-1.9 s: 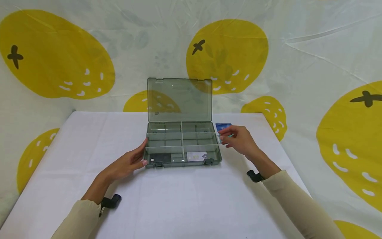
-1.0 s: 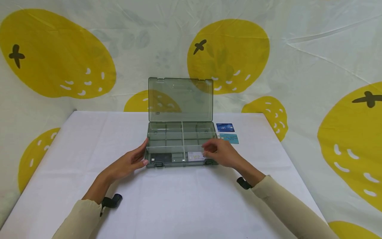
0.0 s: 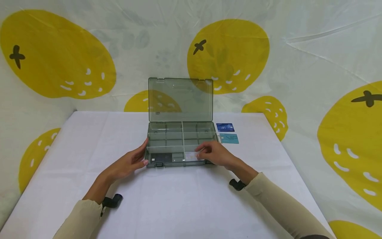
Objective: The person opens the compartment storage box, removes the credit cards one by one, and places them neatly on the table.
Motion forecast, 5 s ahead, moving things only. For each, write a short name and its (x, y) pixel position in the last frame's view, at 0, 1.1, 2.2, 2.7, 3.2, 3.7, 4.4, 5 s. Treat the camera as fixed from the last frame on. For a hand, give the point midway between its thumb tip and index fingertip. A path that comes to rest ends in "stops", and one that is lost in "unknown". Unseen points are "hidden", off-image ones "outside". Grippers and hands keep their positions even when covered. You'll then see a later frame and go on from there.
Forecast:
white credit card: (193, 156) (194, 156) (194, 155) (202, 151) (217, 145) (234, 145) (236, 153) (234, 153)
right hand: (200, 155) (202, 150) (202, 152) (213, 149) (229, 144) (246, 143) (247, 149) (246, 146)

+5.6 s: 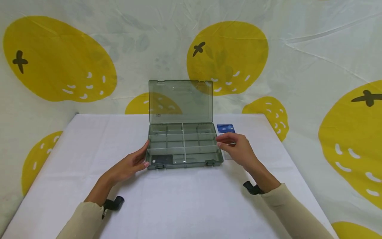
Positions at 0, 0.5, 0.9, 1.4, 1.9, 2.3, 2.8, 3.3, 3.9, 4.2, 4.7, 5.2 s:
black credit card: (162, 159) (162, 159) (162, 159) (162, 159) (158, 161) (158, 160) (158, 159) (157, 158) (159, 156) (167, 155) (178, 153) (202, 151)
right hand: (221, 142) (194, 146) (177, 153) (166, 155) (157, 157) (159, 155) (162, 153) (162, 154) (166, 152) (174, 150) (190, 148) (216, 147)

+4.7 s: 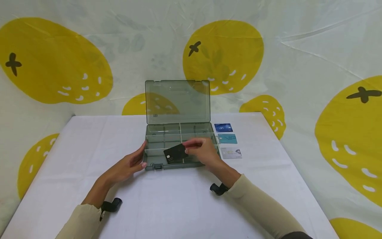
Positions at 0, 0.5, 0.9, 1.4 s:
black credit card: (175, 153) (199, 151) (218, 153) hidden
right hand: (188, 148) (213, 147) (233, 149) unknown

